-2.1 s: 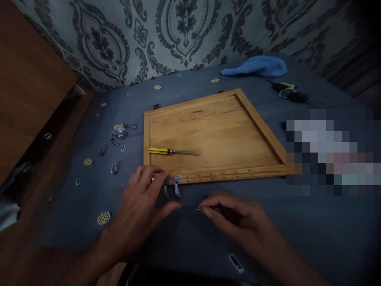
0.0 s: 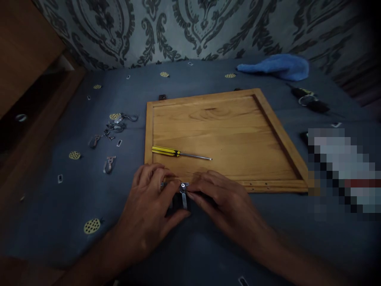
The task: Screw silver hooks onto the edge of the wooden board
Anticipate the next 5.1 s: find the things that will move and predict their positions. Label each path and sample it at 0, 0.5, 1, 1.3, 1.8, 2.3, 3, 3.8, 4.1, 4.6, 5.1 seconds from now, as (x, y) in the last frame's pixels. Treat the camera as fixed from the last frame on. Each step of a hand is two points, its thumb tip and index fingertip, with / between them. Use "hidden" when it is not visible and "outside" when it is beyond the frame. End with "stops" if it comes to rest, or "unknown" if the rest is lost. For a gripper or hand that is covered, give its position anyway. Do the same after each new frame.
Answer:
left hand: (184, 204)/(181, 187) (184, 204)/(181, 185) (185, 207)/(180, 185) (184, 207)/(180, 186) (184, 204)/(181, 185) (182, 209)/(178, 180) (167, 204)/(171, 184) (177, 212)/(188, 190) (175, 209)/(186, 191) (176, 202)/(184, 184) (163, 154)/(167, 152)
right hand: (191, 188)/(185, 197) (189, 187)/(185, 196) (187, 186)/(186, 194) (198, 194)/(188, 197) (200, 206)/(182, 196) (200, 207)/(181, 197) (201, 206)/(181, 196) (198, 205)/(181, 197) stops

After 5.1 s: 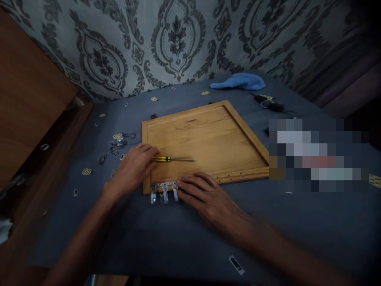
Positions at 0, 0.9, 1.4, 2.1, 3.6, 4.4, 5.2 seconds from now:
yellow and black screwdriver: (167, 159) (151, 168) (161, 174) (162, 175) (163, 179) (161, 176) (160, 173)
left hand: (157, 160)/(160, 158) (140, 153)/(141, 148) (157, 172)/(159, 164) (159, 172)/(162, 165) (173, 185)/(173, 167) (165, 176)/(173, 161) (158, 172)/(167, 157)

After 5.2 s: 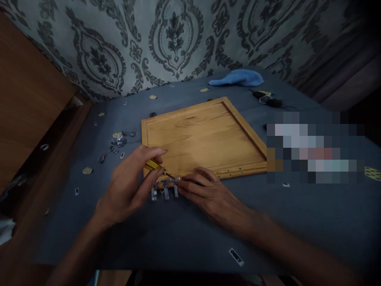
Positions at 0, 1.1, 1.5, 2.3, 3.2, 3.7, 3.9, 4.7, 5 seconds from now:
yellow and black screwdriver: (160, 169) (166, 172) (169, 173) (161, 169) (168, 175) (168, 176) (168, 173) (168, 173) (155, 165)
left hand: (158, 168)/(167, 153) (169, 169)/(182, 159) (163, 175)/(187, 165) (162, 170)/(176, 155) (173, 181)/(173, 185) (172, 179)/(175, 175) (172, 172)/(176, 167) (170, 171)/(179, 168) (159, 166)/(167, 155)

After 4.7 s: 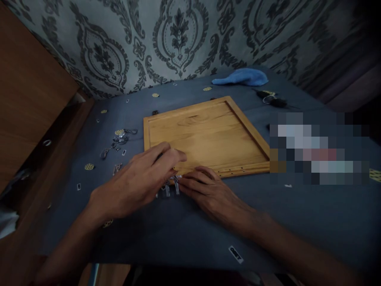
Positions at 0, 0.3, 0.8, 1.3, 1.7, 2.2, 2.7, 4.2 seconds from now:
yellow and black screwdriver: (171, 170) (158, 161) (164, 167) (165, 168) (164, 168) (164, 169) (164, 169) (168, 168)
left hand: (173, 168)/(182, 165) (162, 162)/(171, 152) (165, 168)/(178, 160) (168, 172)/(180, 163) (168, 172)/(179, 162) (166, 171)/(178, 161) (168, 172)/(178, 163) (174, 173)/(181, 157)

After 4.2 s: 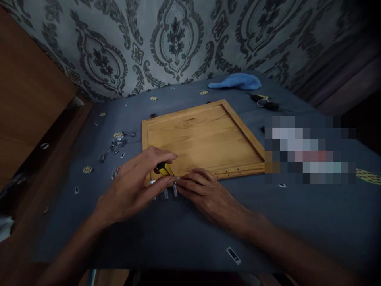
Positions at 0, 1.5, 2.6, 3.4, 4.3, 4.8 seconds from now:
yellow and black screwdriver: (166, 170) (159, 166) (162, 168) (166, 172) (164, 169) (165, 175)
left hand: (171, 175)/(178, 159) (163, 167)/(160, 151) (164, 170)/(162, 149) (173, 176)/(175, 158) (162, 173)/(166, 153) (172, 179)/(175, 161)

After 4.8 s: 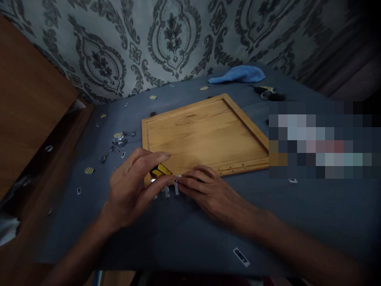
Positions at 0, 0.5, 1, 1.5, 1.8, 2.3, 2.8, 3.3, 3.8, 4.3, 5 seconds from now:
yellow and black screwdriver: (162, 171) (162, 170) (155, 164) (163, 169) (167, 175) (166, 173) (167, 170) (158, 166) (163, 167) stops
left hand: (170, 176)/(171, 156) (171, 176)/(171, 154) (156, 167)/(153, 143) (165, 175)/(167, 153) (174, 180)/(176, 159) (171, 176)/(175, 155) (169, 176)/(175, 153) (157, 171)/(160, 145) (163, 173)/(170, 152) (165, 175)/(176, 155) (163, 171)/(170, 151)

